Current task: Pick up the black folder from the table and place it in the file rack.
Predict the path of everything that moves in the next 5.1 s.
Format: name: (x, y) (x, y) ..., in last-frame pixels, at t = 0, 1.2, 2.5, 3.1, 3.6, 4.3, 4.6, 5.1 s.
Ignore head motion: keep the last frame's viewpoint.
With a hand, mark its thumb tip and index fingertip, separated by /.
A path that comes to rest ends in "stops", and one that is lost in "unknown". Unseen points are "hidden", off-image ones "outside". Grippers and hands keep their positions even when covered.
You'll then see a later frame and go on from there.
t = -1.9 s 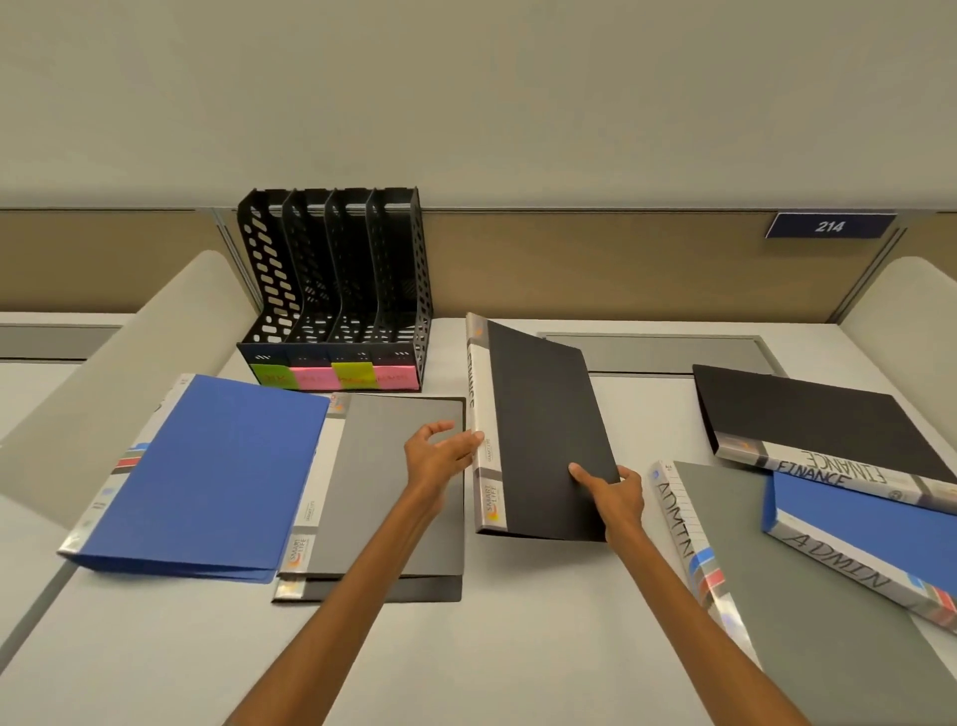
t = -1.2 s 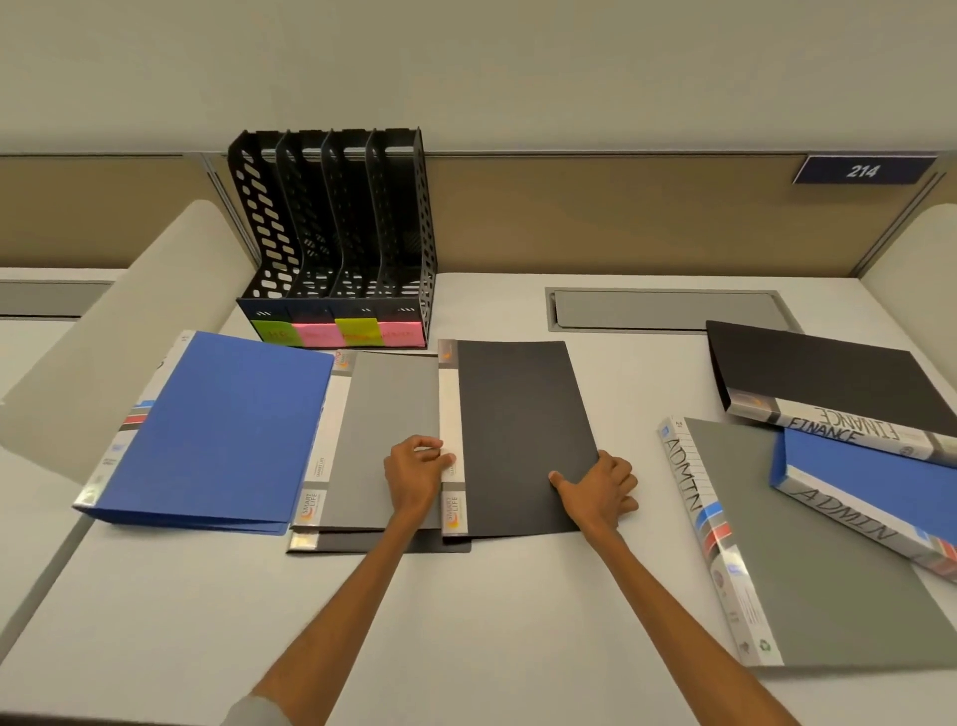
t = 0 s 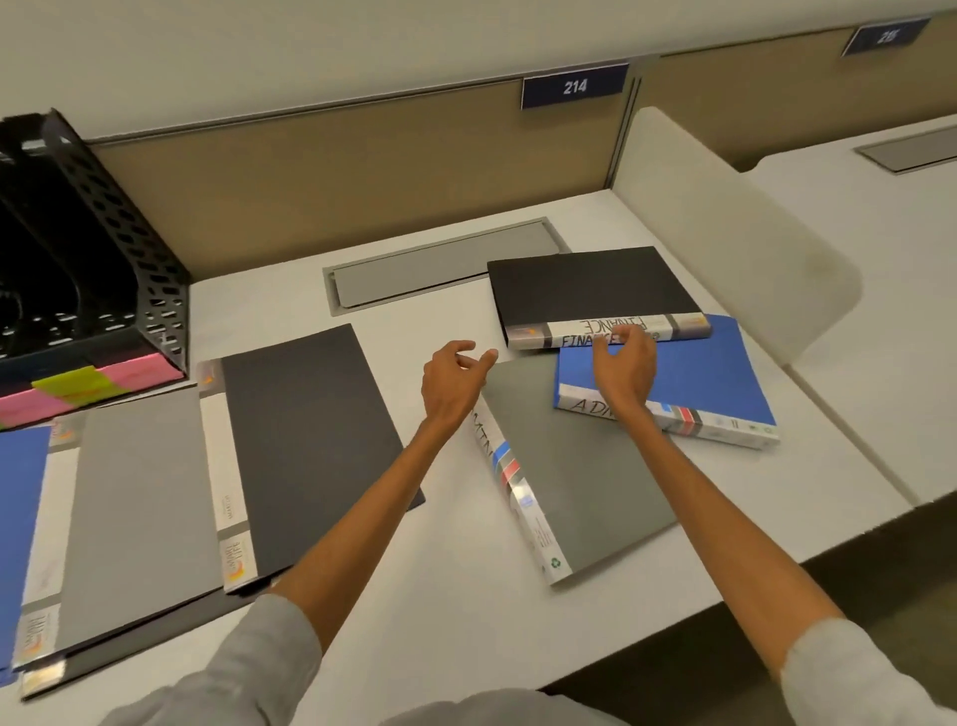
black FINANCE folder: (595, 293) (592, 276) (381, 215) (249, 239) (262, 352) (275, 436) (268, 440) (276, 447)
left hand: (493, 348)/(472, 345) (527, 309)/(523, 310) (455, 312)/(379, 243) (254, 353)/(200, 289) (220, 415)/(203, 380) (224, 488)/(207, 482) (221, 487)/(203, 485) (334, 442)/(322, 444)
right hand: (600, 337)/(614, 332) (668, 316)/(683, 310) (478, 322)/(466, 326) (350, 333)/(421, 290) (354, 397)/(387, 375) (349, 465)/(403, 431) (351, 466)/(393, 427) (449, 404)/(460, 396)

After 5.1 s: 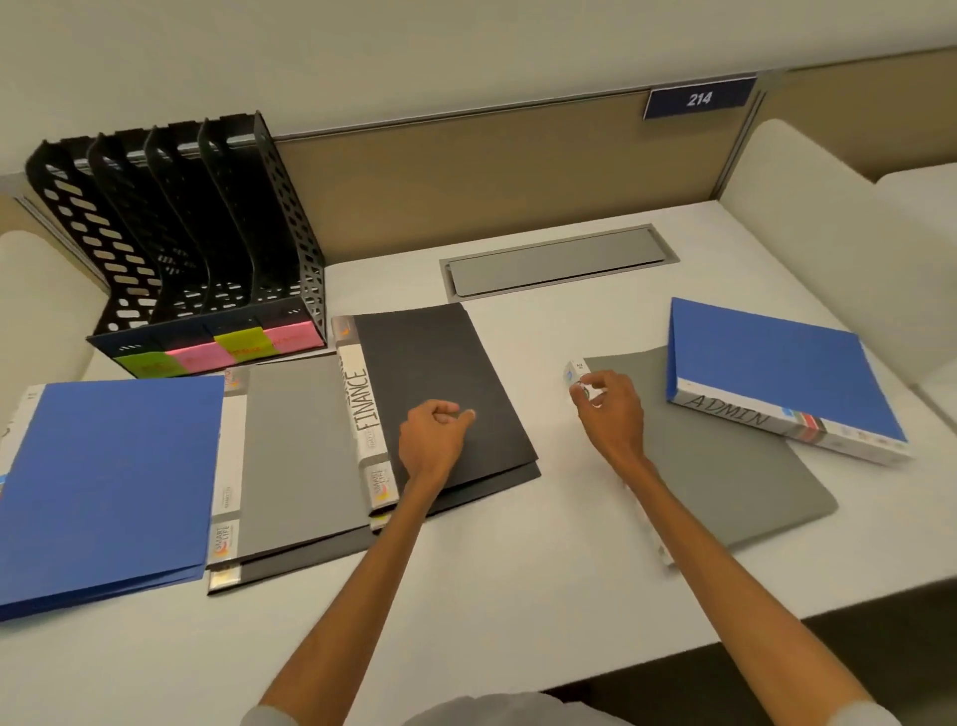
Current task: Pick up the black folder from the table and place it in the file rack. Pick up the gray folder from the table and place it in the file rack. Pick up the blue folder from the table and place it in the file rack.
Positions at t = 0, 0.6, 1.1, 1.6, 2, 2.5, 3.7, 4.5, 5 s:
gray ADMIN folder: (710, 457) (691, 459) (679, 411) (609, 353) (590, 327) (546, 337) (547, 375) stops
blue ADMIN folder: (781, 374) (781, 374) (781, 374) (781, 374) (781, 374) (781, 374) (781, 374) (758, 366) (719, 329)
left hand: (471, 410)/(458, 411) (677, 467)/(630, 464) (660, 410)/(615, 390) (615, 327)/(559, 315) (594, 313)/(539, 298) (496, 356)/(476, 357) (605, 377)/(593, 362) (691, 373)/(668, 376) (735, 352)/(690, 334)
right hand: (575, 387)/(584, 381) (741, 452)/(787, 454) (723, 429)/(765, 446) (625, 391)/(624, 423) (613, 363)/(614, 391) (591, 343)/(626, 345) (721, 354)/(738, 346) (841, 427)/(860, 439) (770, 404)/(776, 431)

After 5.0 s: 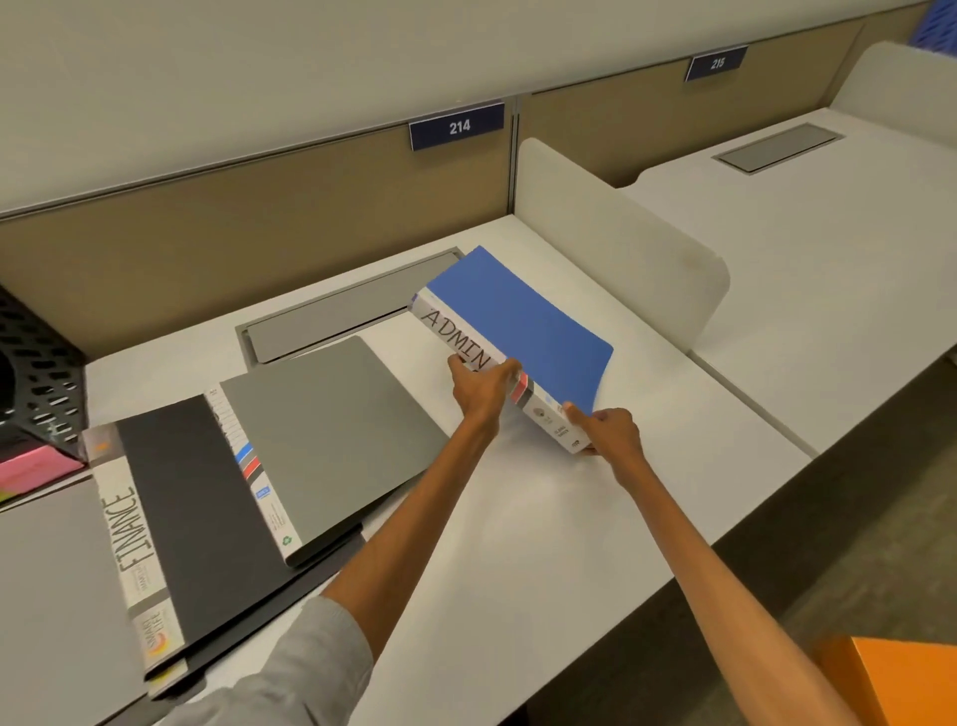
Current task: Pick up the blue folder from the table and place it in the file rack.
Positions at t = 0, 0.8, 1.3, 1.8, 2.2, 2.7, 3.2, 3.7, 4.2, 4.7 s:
blue ADMIN folder: (516, 341) (413, 298) (336, 343) (349, 411) stops
left hand: (518, 366)/(481, 356) (420, 338)/(396, 320) (287, 365)/(266, 366) (271, 448)/(256, 450) (267, 459)/(251, 462) (266, 470)/(242, 475) (221, 502)/(173, 502) (47, 562)/(3, 562) outside outside
right hand: (565, 405)/(578, 429) (470, 361)/(467, 364) (396, 396)/(404, 385) (380, 461)/(394, 453) (385, 467)/(398, 490) (370, 464)/(389, 477) (290, 469)/(308, 440) (126, 515)/(154, 479) outside outside

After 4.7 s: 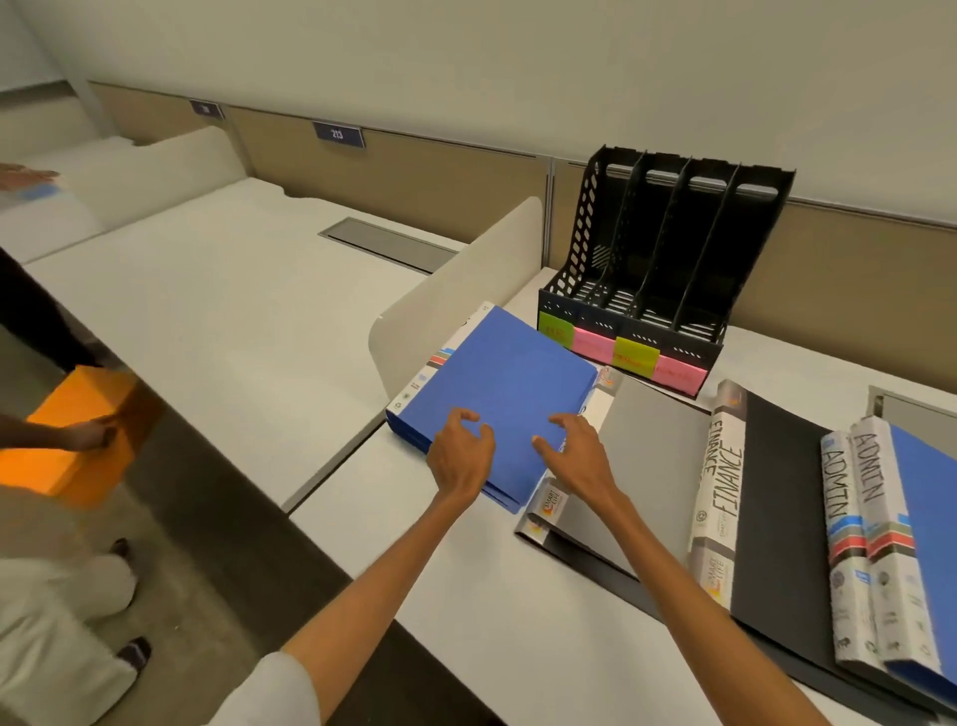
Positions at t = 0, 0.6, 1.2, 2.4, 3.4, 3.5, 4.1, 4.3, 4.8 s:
blue HR folder: (493, 392) (493, 392) (491, 400) (504, 184) (584, 186) (585, 190) (591, 198) (588, 192) (584, 189)
left hand: (485, 426)/(475, 419) (444, 386)/(413, 368) (451, 390)/(426, 390) (495, 236)/(479, 194) (577, 250)/(568, 225) (574, 252)/(568, 233) (562, 287)/(540, 279) (561, 281)/(540, 280) (563, 284)/(536, 289)
right hand: (536, 439)/(550, 420) (500, 400)/(519, 384) (476, 400)/(502, 384) (468, 187)/(547, 119) (550, 208)/(596, 160) (550, 216)/(596, 173) (548, 216)/(599, 187) (545, 216)/(592, 188) (544, 219)/(586, 186)

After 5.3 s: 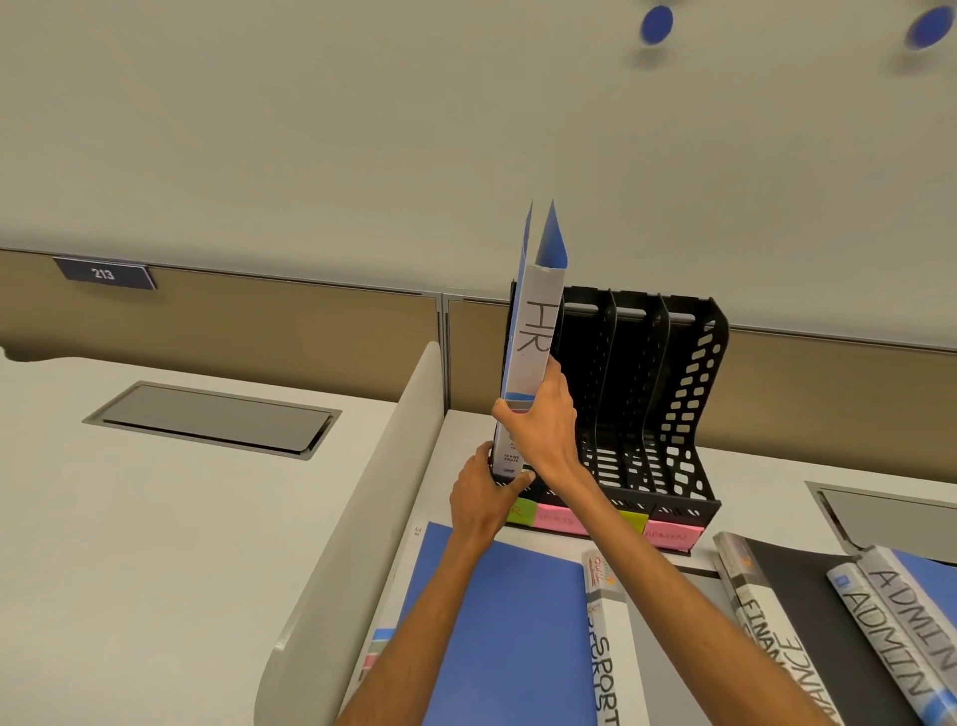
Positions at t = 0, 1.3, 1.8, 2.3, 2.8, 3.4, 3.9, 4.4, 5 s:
blue HR folder: (531, 352) (534, 340) (545, 340) (551, 342) (550, 343) (532, 345) (533, 336) (553, 339) (537, 345)
left hand: (532, 470)/(493, 444) (505, 464)/(482, 470) (497, 462)/(480, 470) (497, 462)/(484, 465) (495, 468)/(486, 469) (511, 473)/(487, 458) (507, 464)/(486, 468) (527, 462)/(493, 460) (518, 460)/(490, 455)
right hand: (495, 403)/(539, 353) (495, 393)/(533, 347) (504, 395)/(544, 357) (510, 394)/(553, 359) (504, 398)/(556, 361) (497, 391)/(551, 355) (492, 383)/(542, 347) (509, 390)/(559, 352) (494, 401)/(542, 363)

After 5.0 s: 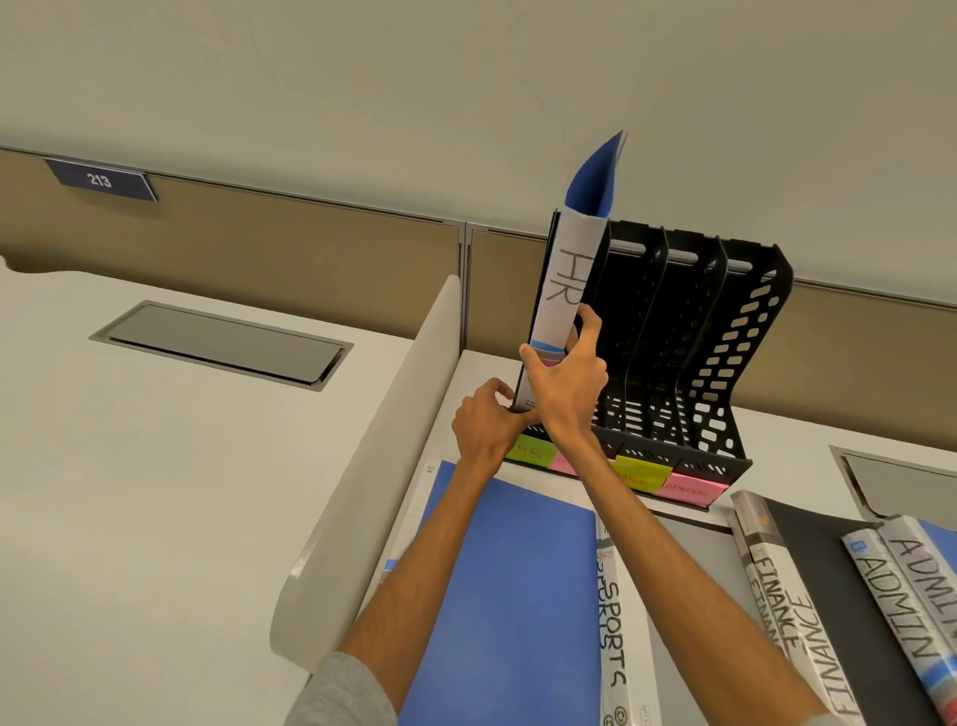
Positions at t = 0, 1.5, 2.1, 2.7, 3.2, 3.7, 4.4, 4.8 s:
blue HR folder: (568, 284) (539, 329) (555, 319) stops
blue HR folder: (501, 596) (501, 596) (501, 596) (501, 596) (485, 593) (493, 583) (555, 466) (607, 342)
left hand: (539, 405)/(509, 398) (545, 413)/(516, 400) (517, 463)/(483, 431) (427, 552)/(420, 535) (429, 613)/(392, 609) (445, 612)/(446, 599) (627, 548)/(570, 497) (677, 458)/(607, 401)
right hand: (521, 342)/(576, 303) (510, 290)/(516, 271) (555, 373)/(577, 328) (514, 597)/(520, 558) (499, 641)/(508, 593) (498, 607)/(521, 561) (639, 373)/(645, 334) (723, 208)/(749, 141)

